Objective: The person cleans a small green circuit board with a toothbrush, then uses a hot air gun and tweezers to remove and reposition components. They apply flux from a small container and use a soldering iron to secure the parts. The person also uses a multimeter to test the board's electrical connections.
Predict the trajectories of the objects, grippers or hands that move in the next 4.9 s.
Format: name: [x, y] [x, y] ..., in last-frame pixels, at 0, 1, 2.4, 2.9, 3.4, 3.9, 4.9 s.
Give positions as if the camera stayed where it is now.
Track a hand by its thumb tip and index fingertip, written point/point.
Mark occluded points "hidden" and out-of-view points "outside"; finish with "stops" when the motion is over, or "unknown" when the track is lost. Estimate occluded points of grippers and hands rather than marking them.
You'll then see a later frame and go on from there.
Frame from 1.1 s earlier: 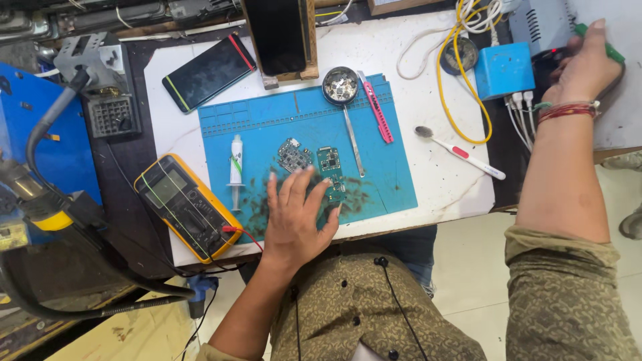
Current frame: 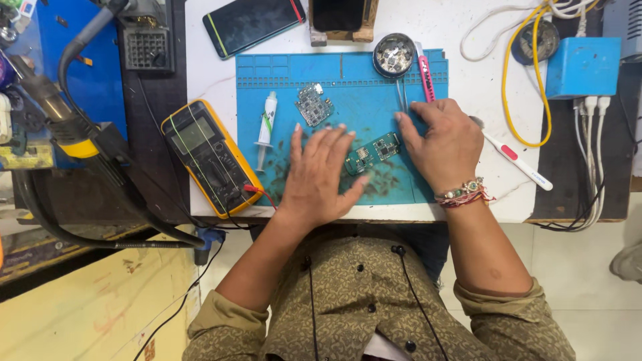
metal tweezers: [402, 103] [456, 178] [411, 180] [412, 180] [412, 181] [410, 197] [410, 174]
left hand: [361, 177]/[349, 135] [361, 181]/[357, 163] [365, 179]/[360, 163] [365, 179]/[360, 163] [365, 179]/[360, 163] [368, 189]/[367, 184] [368, 183]/[355, 148]
right hand: [401, 116]/[412, 112] [426, 160]/[428, 151] [392, 170]/[393, 163] [392, 170]/[394, 164] [392, 170]/[394, 165] [386, 192]/[395, 182] [396, 166]/[395, 154]

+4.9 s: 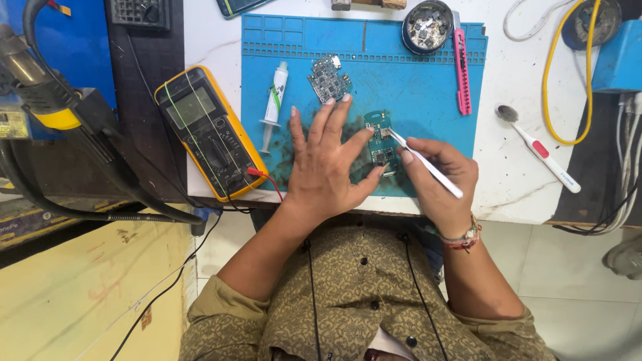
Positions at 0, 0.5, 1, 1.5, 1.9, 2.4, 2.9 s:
metal tweezers: [426, 164] [423, 164] [421, 164] [420, 163] [423, 165] [445, 163] [450, 161]
black and yellow hot air gun: [49, 103] [49, 103] [49, 103] [49, 103] [49, 103] [49, 103] [34, 87]
left hand: [379, 171]/[368, 131] [380, 173]/[368, 131] [380, 173]/[368, 131] [379, 172]/[367, 130] [379, 173]/[367, 130] [328, 197]/[315, 196] [115, 166]/[96, 164]
right hand: [411, 154]/[411, 140] [403, 153]/[405, 141] [401, 152]/[404, 142] [400, 152]/[403, 143] [402, 152]/[405, 144] [431, 156]/[425, 148] [451, 155]/[434, 137]

